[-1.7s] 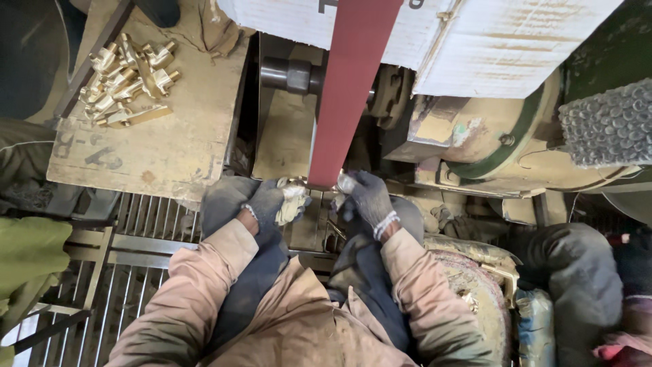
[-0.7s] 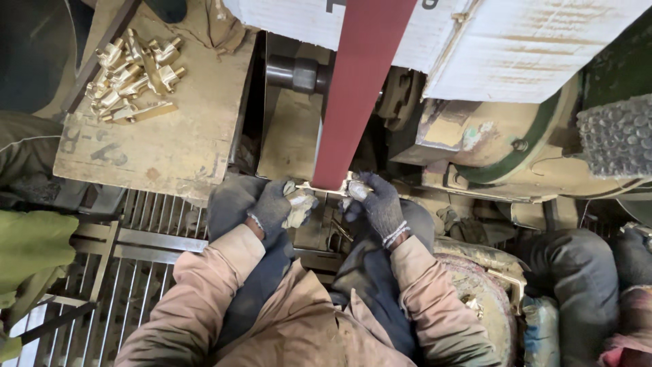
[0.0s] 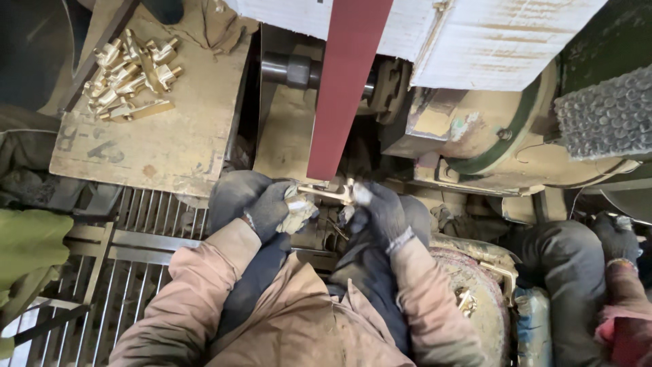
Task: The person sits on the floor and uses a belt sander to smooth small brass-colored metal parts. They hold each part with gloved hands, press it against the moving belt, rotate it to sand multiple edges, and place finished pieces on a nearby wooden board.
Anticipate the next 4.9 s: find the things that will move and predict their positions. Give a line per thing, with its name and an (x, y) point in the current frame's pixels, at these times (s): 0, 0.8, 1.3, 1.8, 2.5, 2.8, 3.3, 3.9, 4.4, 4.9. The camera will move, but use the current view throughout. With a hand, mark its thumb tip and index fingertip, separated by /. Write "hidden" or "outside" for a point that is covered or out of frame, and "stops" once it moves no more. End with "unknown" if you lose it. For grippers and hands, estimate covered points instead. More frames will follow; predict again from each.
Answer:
brass tap body: (326, 193) (339, 187) (319, 195) (323, 179) (335, 232) (346, 248) (423, 272) (503, 353) (477, 337) (477, 337)
left hand: (307, 200)/(312, 196) (320, 187)/(323, 182) (299, 201)/(304, 194) (307, 176)/(307, 180) (312, 231)/(319, 216) (322, 248)/(333, 225) (315, 232)/(323, 215) (316, 234)/(318, 208) (316, 234)/(320, 220) (289, 206)/(287, 184)
right hand: (355, 190)/(350, 192) (361, 193)/(357, 182) (350, 196)/(342, 193) (348, 169)/(339, 175) (364, 251)/(352, 240) (364, 277)/(356, 252) (436, 302)/(433, 281) (498, 356)/(513, 352) (511, 326)/(518, 316) (390, 212)/(392, 201)

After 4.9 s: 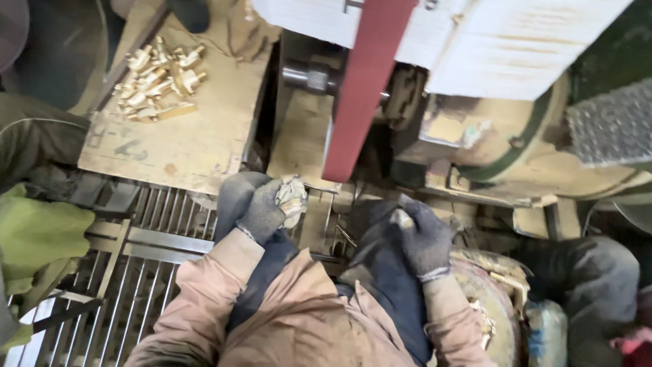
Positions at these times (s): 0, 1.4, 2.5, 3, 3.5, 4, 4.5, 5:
brass tap body: (163, 112) (173, 132) (349, 251) (350, 233) (343, 191) (340, 186) (338, 182) (336, 179)
left hand: (303, 205)/(302, 184) (164, 133)/(157, 121) (319, 258)/(314, 222) (318, 227)/(326, 216) (335, 200)/(327, 188) (333, 198)/(329, 193) (336, 205)/(334, 195) (336, 202)/(336, 194)
right hand: (401, 214)/(403, 204) (389, 189)/(390, 182) (374, 251)/(373, 231) (371, 245)/(377, 211) (361, 199)/(369, 182) (355, 183)/(362, 163) (348, 163)/(355, 141) (349, 145)/(348, 141)

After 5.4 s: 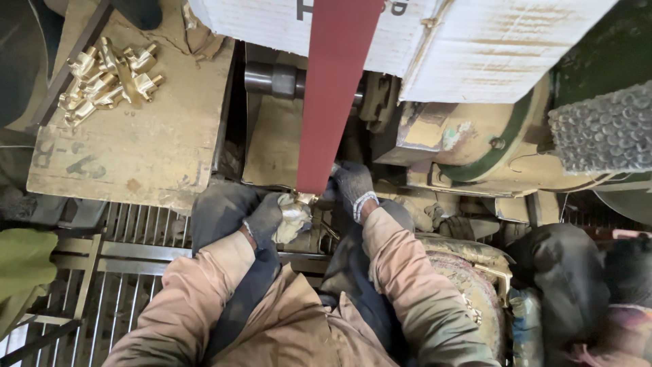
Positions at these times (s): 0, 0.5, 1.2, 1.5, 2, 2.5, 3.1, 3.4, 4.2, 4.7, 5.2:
brass tap body: (314, 190) (315, 229) (329, 275) (303, 253) (292, 200) (297, 191) (292, 192) (292, 191) (291, 194) (295, 191) (303, 203)
left hand: (308, 205)/(312, 204) (293, 248)/(299, 228) (248, 266)/(258, 244) (276, 269)/(284, 230) (278, 197)/(281, 179) (284, 180)/(285, 180) (278, 186)/(284, 184) (277, 186)/(283, 187) (273, 183)/(283, 187) (281, 186)/(285, 182) (284, 199)/(293, 202)
right hand: (324, 156)/(320, 159) (347, 213)/(345, 201) (372, 290)/(363, 249) (344, 276)/(341, 252) (326, 209)/(321, 197) (327, 185)/(319, 186) (326, 194)/(320, 191) (323, 195)/(321, 191) (319, 201)/(317, 200) (326, 187)/(318, 192) (336, 197)/(330, 206)

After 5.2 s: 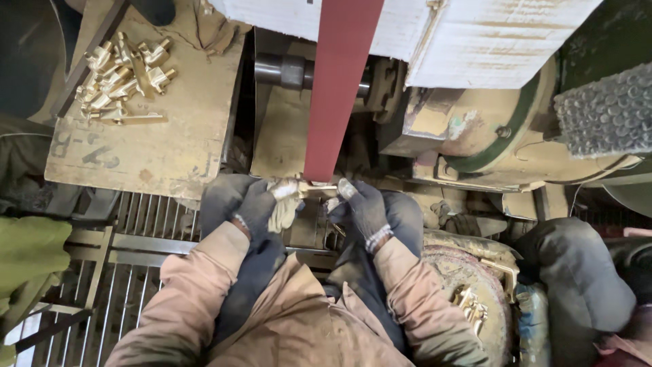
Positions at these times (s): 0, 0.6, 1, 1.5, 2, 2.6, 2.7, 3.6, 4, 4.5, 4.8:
brass tap body: (311, 188) (329, 249) (322, 242) (302, 183) (303, 182) (324, 243) (332, 248) (368, 281) (318, 277) (325, 214) (322, 191)
left hand: (292, 183)/(300, 187) (295, 263)/(303, 230) (285, 257)/(295, 223) (283, 179)/(288, 175) (289, 176)/(292, 178) (283, 262)/(293, 226) (301, 270)/(307, 235) (246, 252)/(228, 210) (291, 267)/(305, 245) (296, 235)/(296, 208) (299, 204)/(299, 184)
right hand: (343, 182)/(337, 191) (365, 259)/(371, 230) (361, 251)/(359, 225) (336, 181)/(326, 183) (336, 177)/(327, 178) (358, 259)/(355, 220) (351, 260)/(337, 230) (392, 265)/(362, 239) (357, 283)/(328, 268) (346, 231)/(342, 199) (342, 200)/(340, 180)

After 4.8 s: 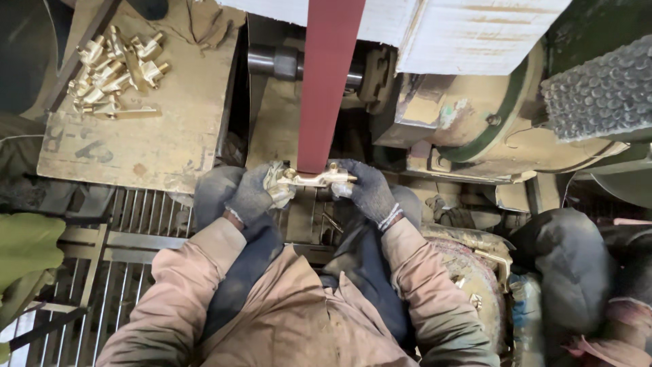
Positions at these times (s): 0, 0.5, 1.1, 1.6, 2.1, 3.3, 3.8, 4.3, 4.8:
brass tap body: (316, 178) (313, 171) (310, 169) (312, 170) (313, 168) (332, 182) (329, 182) (334, 237) (373, 243)
left hand: (293, 191)/(292, 171) (296, 173)/(300, 168) (295, 167)/(299, 162) (298, 168)/(302, 160) (296, 170)/(300, 167) (309, 183)/(315, 179) (300, 174)/(311, 172) (305, 209)/(315, 205) (310, 213)/(313, 198)
right hand: (335, 187)/(333, 167) (335, 172)/(333, 165) (332, 160)/(329, 168) (336, 159)/(332, 160) (342, 163)/(335, 158) (354, 188)/(351, 173) (346, 193)/(345, 178) (351, 273)/(338, 249) (377, 278)/(365, 249)

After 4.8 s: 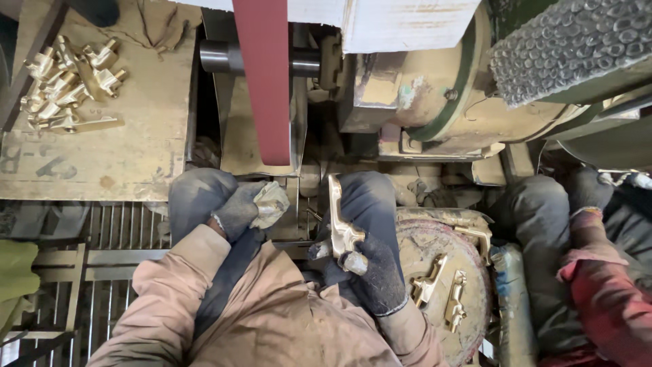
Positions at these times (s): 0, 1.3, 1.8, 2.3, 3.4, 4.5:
brass tap body: (340, 224) (296, 164) (299, 190) (330, 244) (444, 288) hidden
brass tap body: (81, 123) (81, 123) (81, 123) (81, 123) (81, 123) (71, 106)
left hand: (279, 203)/(283, 188) (282, 151)/(297, 151) (280, 187)/(290, 175) (297, 231)/(314, 206) (303, 232)/(303, 220) (99, 98)/(89, 73)
right hand: (346, 257)/(335, 231) (310, 146)/(305, 164) (308, 189)/(299, 192) (341, 280)/(334, 239) (457, 288)/(461, 275) (322, 174)/(324, 160)

